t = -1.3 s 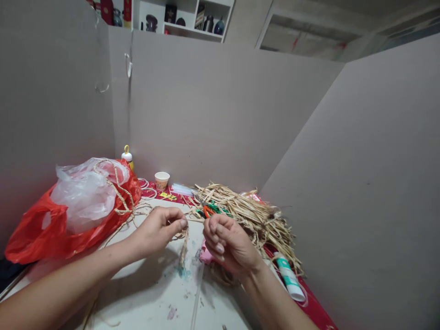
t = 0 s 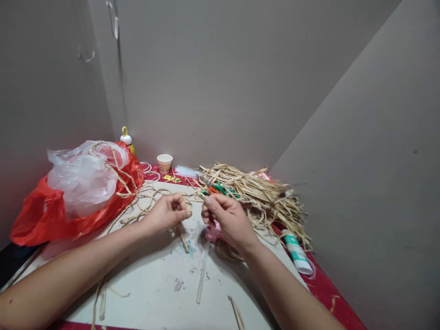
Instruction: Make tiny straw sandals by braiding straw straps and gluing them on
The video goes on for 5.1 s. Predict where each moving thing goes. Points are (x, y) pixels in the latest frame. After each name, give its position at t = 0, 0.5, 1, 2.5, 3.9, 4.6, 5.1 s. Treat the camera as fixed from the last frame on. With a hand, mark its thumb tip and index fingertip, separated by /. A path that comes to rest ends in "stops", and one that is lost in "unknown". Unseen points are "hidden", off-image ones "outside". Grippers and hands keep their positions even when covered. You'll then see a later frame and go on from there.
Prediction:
braided straw loop with a loose tail: (184, 240) (184, 239) (185, 240) (191, 219) (182, 213) (183, 206) (184, 203)
left hand: (196, 213)/(184, 212) (185, 200)/(183, 200) (190, 209)/(190, 204) (193, 215)/(191, 204) (186, 198)/(182, 193) (190, 197)/(184, 197) (187, 193)/(182, 191)
right hand: (204, 199)/(207, 215) (195, 205)/(203, 222) (191, 216)/(192, 226) (197, 213)/(197, 211) (187, 198)/(184, 202) (192, 190)/(186, 193) (190, 197)/(186, 194)

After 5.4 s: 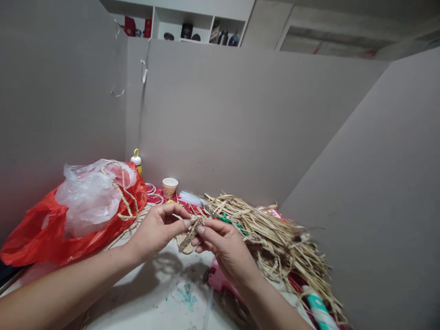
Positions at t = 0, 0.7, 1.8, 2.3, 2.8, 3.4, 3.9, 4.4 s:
braided straw loop with a loose tail: (191, 233) (197, 219) hidden (187, 273) stops
tiny woven straw sandal: (186, 244) (186, 244) (186, 244) (186, 244) (186, 244) (187, 241) (196, 223) (210, 221)
left hand: (193, 223)/(189, 221) (189, 228)/(194, 221) (196, 301)/(204, 285) unknown
right hand: (195, 227)/(191, 229) (206, 216)/(204, 218) (221, 209)/(227, 230) (223, 268)/(222, 267) (236, 281)/(226, 266) (202, 245)/(199, 236) (194, 234)/(196, 233) (207, 235)/(215, 240)

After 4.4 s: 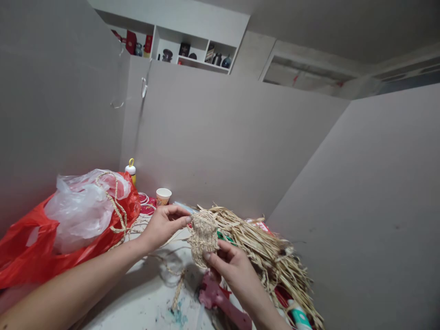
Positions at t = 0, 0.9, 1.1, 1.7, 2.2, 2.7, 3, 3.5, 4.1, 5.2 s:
braided straw loop with a loose tail: (179, 289) (179, 289) (179, 289) (179, 289) (179, 289) (179, 289) (179, 289) (179, 289) (177, 290) (197, 257)
tiny woven straw sandal: (203, 238) (205, 246) (206, 245) (205, 247) (190, 232) (179, 244) stops
pink hot glue gun: (219, 297) (219, 297) (219, 297) (219, 297) (219, 297) (219, 297) (219, 297) (208, 289) (334, 290) (230, 254)
left hand: (192, 221)/(191, 219) (196, 227)/(199, 227) (195, 226)/(198, 231) (198, 228)/(195, 228) (186, 216)/(180, 217) (173, 219)/(173, 215) (183, 216)/(185, 214) (187, 256)/(188, 254) (190, 267)/(180, 266) (201, 254)/(207, 235)
right hand: (201, 252)/(208, 257) (200, 256)/(202, 259) (199, 258)/(203, 263) (197, 260)/(199, 259) (212, 244)/(206, 252) (213, 247)/(217, 260) (212, 258)/(217, 269) (226, 304)/(208, 272) (295, 292)/(283, 274) (207, 249)/(209, 250)

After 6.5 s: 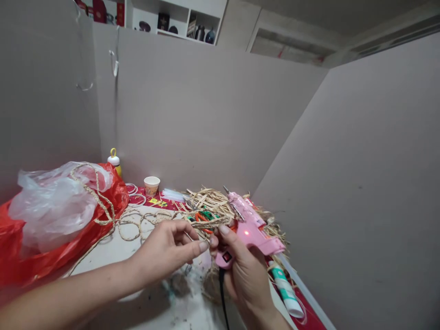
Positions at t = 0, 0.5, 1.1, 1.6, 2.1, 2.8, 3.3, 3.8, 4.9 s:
braided straw loop with a loose tail: (210, 225) (197, 222) (199, 234) (200, 235) (199, 227) (206, 224) (198, 253) (197, 248) (197, 257)
pink hot glue gun: (249, 230) (236, 233) (229, 224) (233, 226) (237, 228) (249, 222) (227, 230) (230, 229) (226, 231)
left hand: (210, 245)/(201, 247) (191, 216)/(193, 220) (201, 226)/(203, 233) (203, 230)/(204, 236) (196, 222)/(196, 212) (195, 221)/(186, 240) (200, 240)/(198, 246) (200, 242)/(195, 241) (203, 244)/(198, 246)
right hand: (220, 224)/(222, 227) (212, 228)/(210, 227) (211, 221)/(210, 222) (210, 226)/(210, 220) (216, 222)/(212, 217) (223, 220)/(224, 223) (207, 238)/(209, 250) (208, 236)/(209, 245) (203, 238)/(206, 252)

